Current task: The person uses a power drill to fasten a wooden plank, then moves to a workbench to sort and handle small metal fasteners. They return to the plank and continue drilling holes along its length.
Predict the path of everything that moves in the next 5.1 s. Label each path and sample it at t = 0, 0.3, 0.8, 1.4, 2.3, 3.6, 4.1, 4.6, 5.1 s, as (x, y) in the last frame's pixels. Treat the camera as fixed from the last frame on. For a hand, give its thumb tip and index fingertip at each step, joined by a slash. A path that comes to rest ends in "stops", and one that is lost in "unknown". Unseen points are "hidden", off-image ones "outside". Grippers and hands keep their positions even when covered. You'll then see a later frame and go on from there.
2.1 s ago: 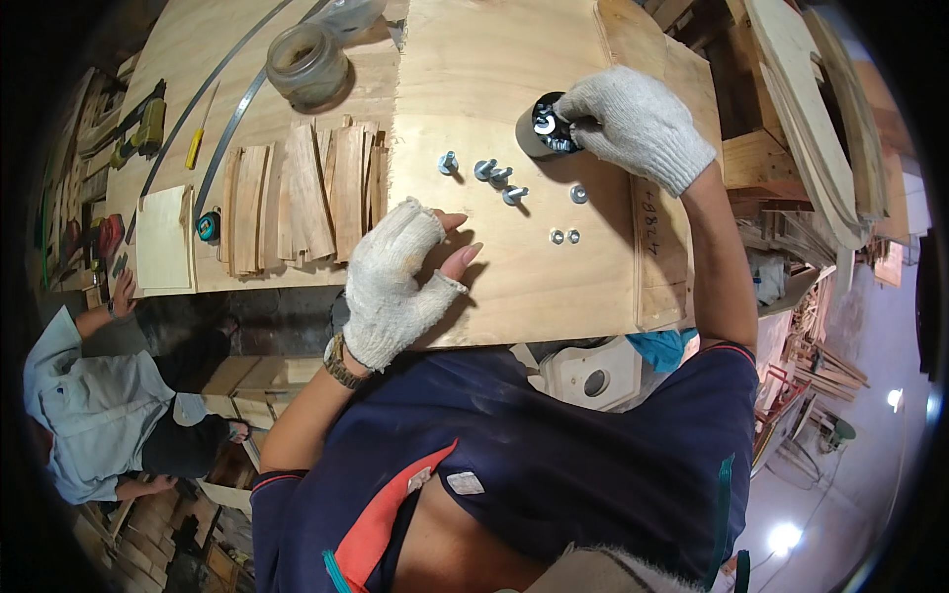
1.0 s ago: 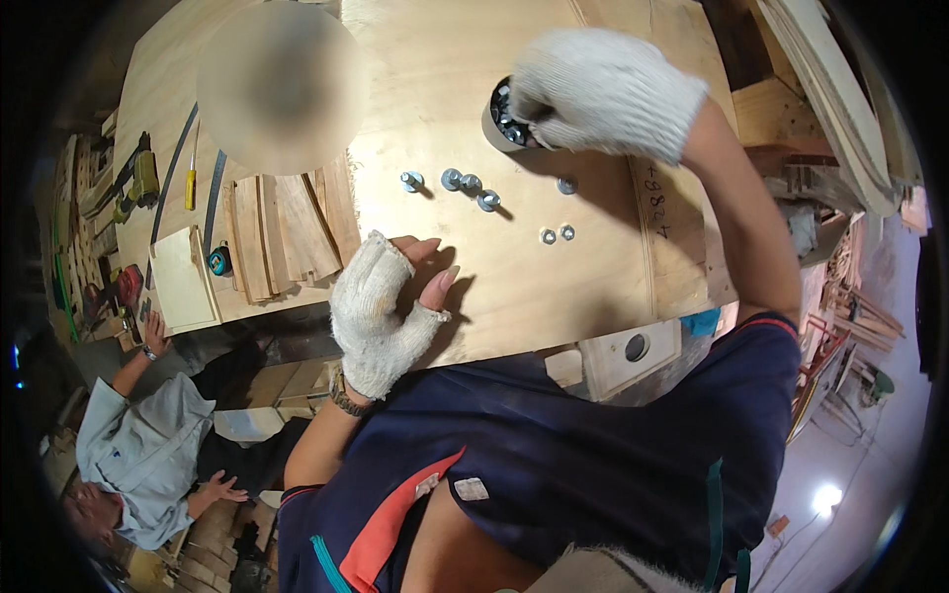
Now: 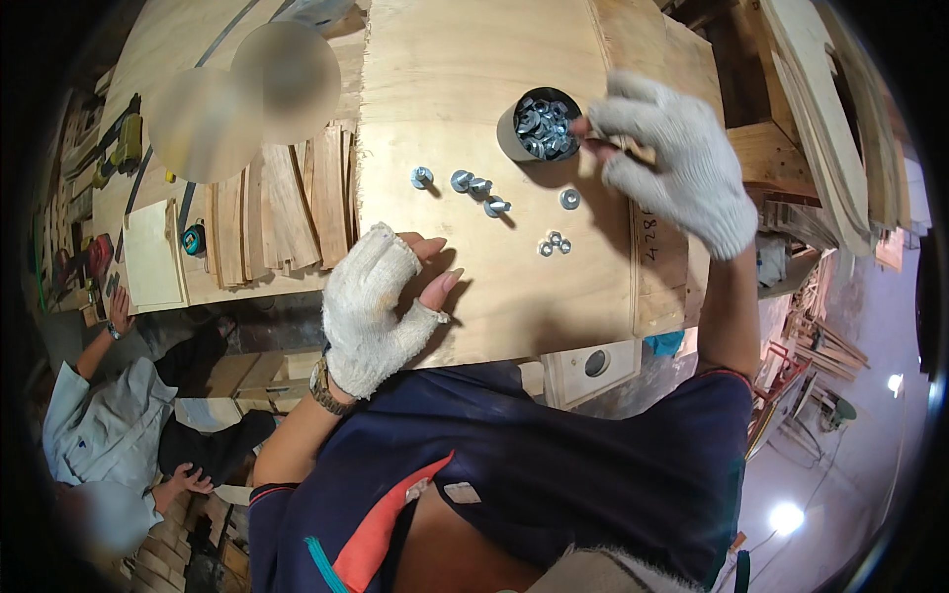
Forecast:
bunch of silver bolts: (455, 181) (455, 181) (455, 181) (455, 181) hidden (199, 278) (150, 427) (153, 414) hidden
single silver bolt: (495, 208) (495, 208) (495, 208) (495, 208) (576, 208) (254, 217) (135, 412) hidden hidden
left hand: (451, 279)/(434, 245) (456, 275)/(440, 240) (476, 262)/(456, 240) (483, 267)/(456, 242) (481, 207)/(491, 180) (190, 268)/(199, 260) (149, 425)/(148, 422) (158, 419)/(145, 413) (130, 363)/(124, 353)
right hand: (600, 159)/(589, 141) (574, 125)/(563, 105) (595, 117)/(595, 109) (609, 108)/(588, 89) (574, 230)/(565, 188) (301, 193)/(303, 186) (125, 418)/(123, 407) (144, 420)/(142, 413) (167, 346)/(162, 325)

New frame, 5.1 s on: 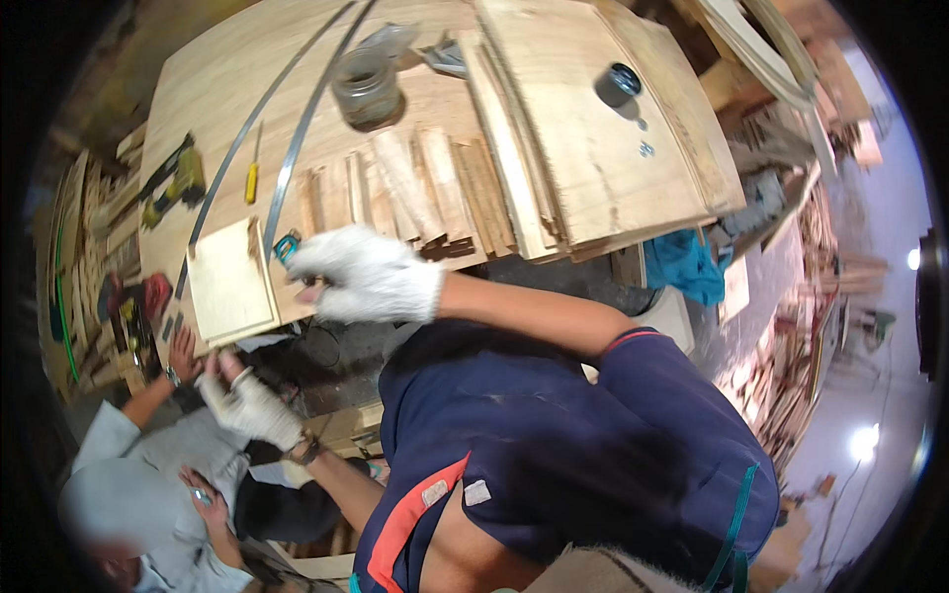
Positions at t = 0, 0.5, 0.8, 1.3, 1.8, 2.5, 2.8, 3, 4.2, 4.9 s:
flat metal washers: (642, 125) (642, 125) (633, 124) (616, 122) (599, 122) hidden hidden hidden (319, 463) hidden
small silver nuts: (647, 150) (647, 150) (651, 152) hidden hidden hidden hidden hidden (305, 462) hidden
left hand: (226, 360)/(216, 353) (607, 157)/(617, 137) (622, 140)/(626, 129) (619, 141)/(622, 125) (604, 126)/(587, 126) (338, 312)/(337, 309) (315, 452)/(317, 448) (333, 476)/(333, 471) (366, 472)/(368, 472) (323, 448)/(321, 446)
right hand: (310, 298)/(304, 277) (634, 171)/(643, 153) (632, 165)/(636, 149) (643, 169)/(645, 163) (634, 163)/(632, 158) (651, 108)/(656, 108) (632, 61)/(638, 57) (417, 108)/(426, 87) (307, 456)/(303, 452) (353, 361)/(348, 353)

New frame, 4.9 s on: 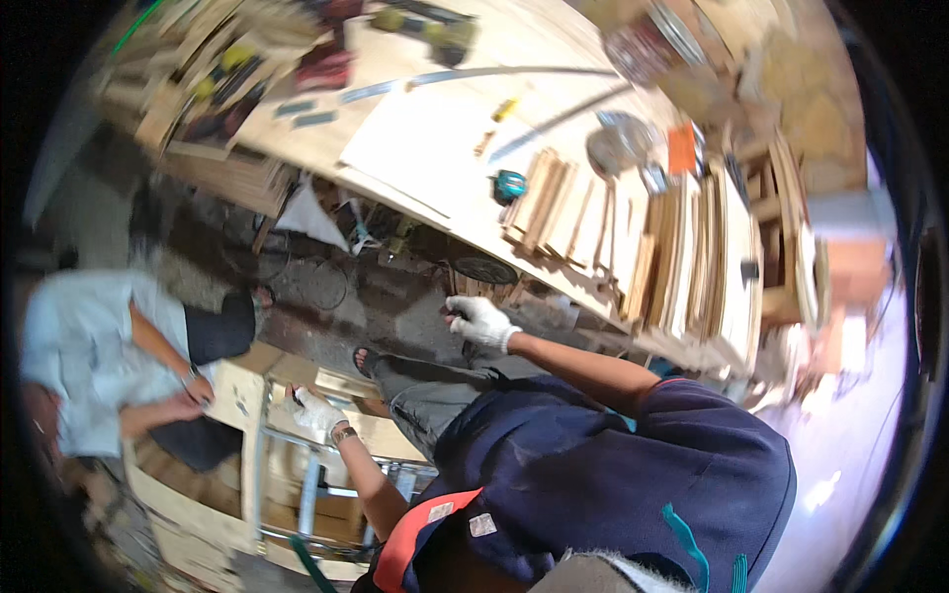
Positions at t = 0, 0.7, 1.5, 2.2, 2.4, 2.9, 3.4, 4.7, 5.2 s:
black cup of fasteners: (750, 270) (750, 270) (744, 285) (747, 286) (751, 288) (750, 289) (746, 289) hidden hidden
left hand: (300, 385)/(295, 380) (665, 228)/(663, 211) (737, 282)/(741, 275) (731, 279)/(739, 271) (733, 280)/(734, 269) (736, 281)/(736, 271) (731, 288)/(737, 281) (265, 399)/(264, 404) (250, 385)/(253, 391)
right hand: (455, 321)/(450, 312) (728, 291)/(743, 279) (722, 288)/(739, 275) (724, 291)/(741, 277) (729, 290)/(743, 280) (727, 292)/(742, 279) (724, 293)/(740, 278) (685, 272)/(698, 274) (748, 283)/(762, 298)

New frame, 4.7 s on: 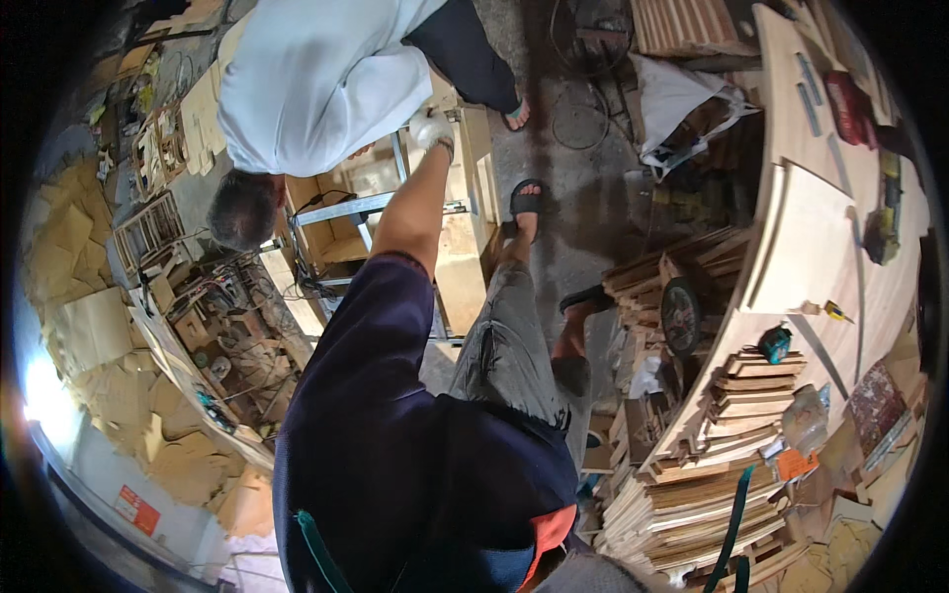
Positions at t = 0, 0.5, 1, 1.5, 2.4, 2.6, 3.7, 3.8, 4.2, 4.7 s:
black cup of fasteners: hidden hidden (675, 554) (676, 556) (736, 551) (784, 521) (731, 473) (732, 473) hidden hidden
left hand: (434, 106)/(426, 106) (439, 82)/(432, 88) (650, 337)/(663, 322) (656, 549)/(685, 572) (724, 558)/(738, 549) (769, 529)/(785, 520) (727, 475)/(736, 468) (731, 474)/(737, 472) (773, 469)/(775, 469) (757, 573)/(772, 563)
right hand: (697, 505)/(694, 514) (684, 560)/(669, 572) (678, 548)/(680, 552) (675, 540)/(686, 546) (643, 545)/(644, 550) (645, 556)/(636, 553) (638, 555)/(631, 555) (641, 557)/(633, 555) (656, 557)/(650, 555) (644, 584)/(645, 576)

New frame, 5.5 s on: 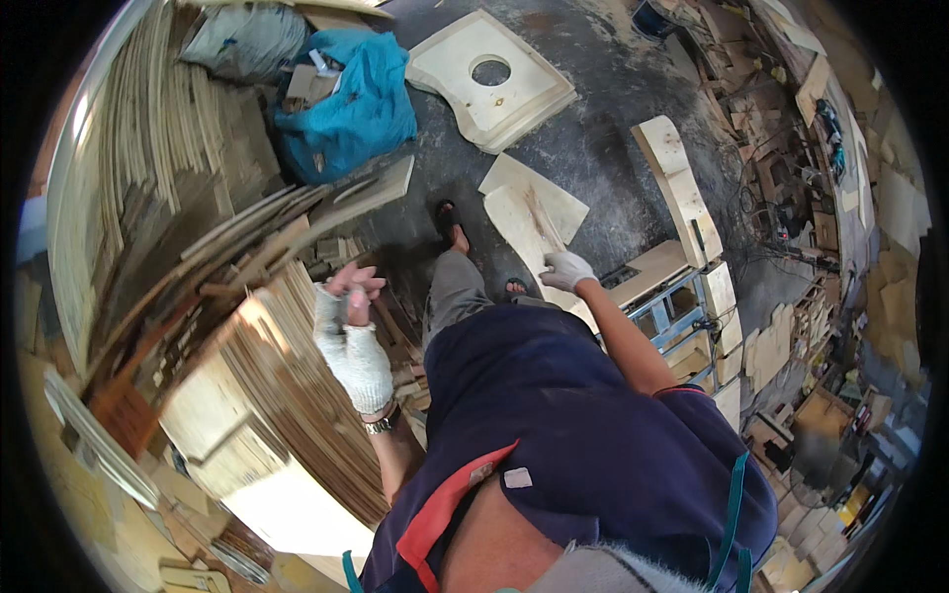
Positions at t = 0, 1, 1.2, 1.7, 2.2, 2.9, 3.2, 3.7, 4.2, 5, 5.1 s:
long marked wooden plank: hidden hidden (801, 117) (801, 117) (801, 117) (777, 105) (764, 101) (762, 109) (792, 111) (789, 114) (783, 120)
left hand: (356, 289)/(354, 267) (389, 1)/(396, 6) outside outside outside (812, 62)/(807, 67) (823, 84)/(816, 86) (825, 81)/(818, 84) (800, 77)/(794, 77) (674, 8)/(663, 12) (687, 22)/(677, 25)
right hand: (542, 276)/(552, 268) (539, 207)/(537, 217) (568, 184)/(570, 195) (639, 151)/(634, 154) (668, 123)/(660, 132) (789, 130)/(790, 142) (786, 133)/(782, 135) (787, 136)/(785, 143) (801, 84)/(796, 84) (796, 100)/(792, 108) (808, 114)/(804, 122)

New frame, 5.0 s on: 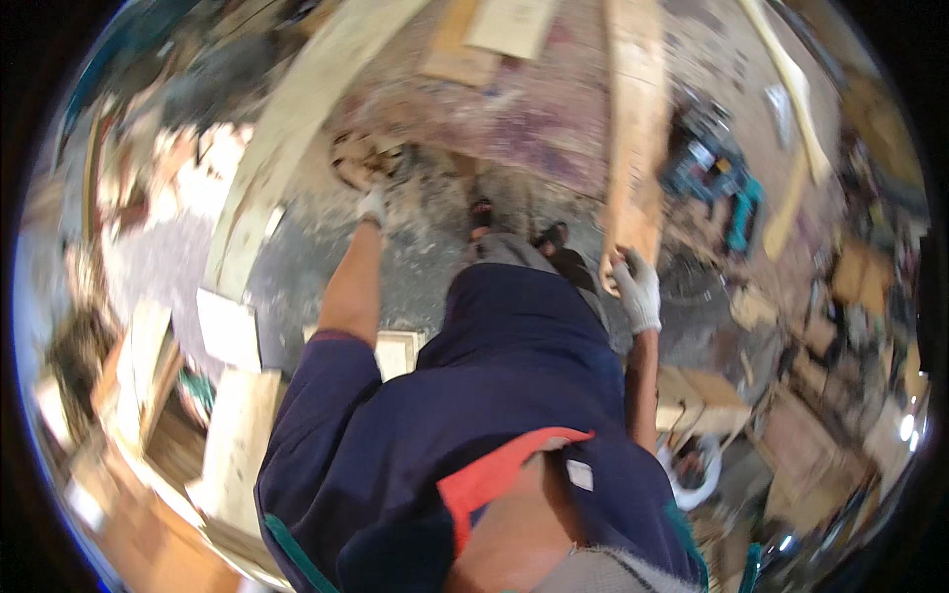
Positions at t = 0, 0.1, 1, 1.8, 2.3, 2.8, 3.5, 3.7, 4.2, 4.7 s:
long marked wooden plank: (638, 133) (632, 154) (582, 145) (590, 219) (581, 220) (588, 227) (578, 230) (576, 228) (571, 239) (571, 231)
dark blue power jigsaw: (703, 156) (703, 156) (701, 159) (662, 364) (637, 351) (645, 348) (634, 334) (634, 330) (620, 341) (619, 340)
left hand: (376, 178)/(378, 186) (405, 185)/(404, 191) (599, 202)/(576, 210) (598, 270)/(568, 255) (652, 164)/(652, 122) (656, 170)/(654, 122) (657, 171)/(651, 124) (650, 167)/(643, 120) (653, 176)/(647, 132) (647, 165)/(639, 122)
right hand: (614, 256)/(616, 252) (649, 252)/(651, 250) (726, 146)/(713, 142) (663, 409)/(664, 391) (636, 396)/(641, 375) (647, 390)/(651, 368) (631, 374)/(636, 352) (628, 371)/(633, 351) (618, 385)/(624, 364) (608, 386)/(621, 362)

